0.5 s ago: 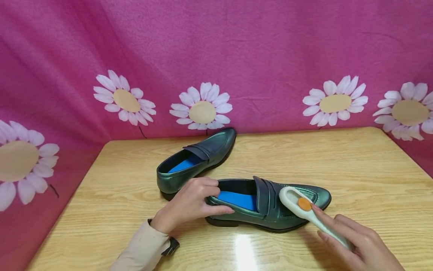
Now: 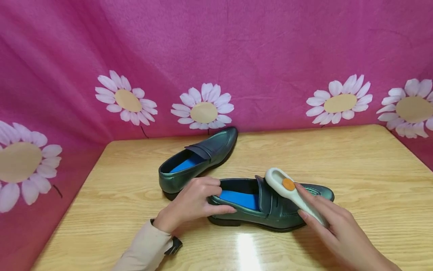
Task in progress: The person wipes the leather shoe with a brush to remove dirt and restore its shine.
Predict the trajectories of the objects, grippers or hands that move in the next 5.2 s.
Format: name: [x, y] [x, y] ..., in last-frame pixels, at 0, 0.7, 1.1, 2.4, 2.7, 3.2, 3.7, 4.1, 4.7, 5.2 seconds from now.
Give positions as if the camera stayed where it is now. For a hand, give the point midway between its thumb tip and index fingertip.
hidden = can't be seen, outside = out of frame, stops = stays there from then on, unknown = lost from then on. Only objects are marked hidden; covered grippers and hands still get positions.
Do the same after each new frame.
white shoe brush with orange button: [295, 193] [284, 212] [280, 208] [299, 214] [304, 195] [318, 232] [335, 199] [300, 204] [346, 197] [346, 197]
left hand: [225, 206] [226, 207] [226, 207] [228, 210] [227, 210] [228, 210] [227, 209] [227, 209] [228, 188] [217, 189]
right hand: [297, 195] [287, 213] [283, 208] [300, 215] [305, 196] [318, 230] [331, 201] [303, 207] [347, 197] [348, 198]

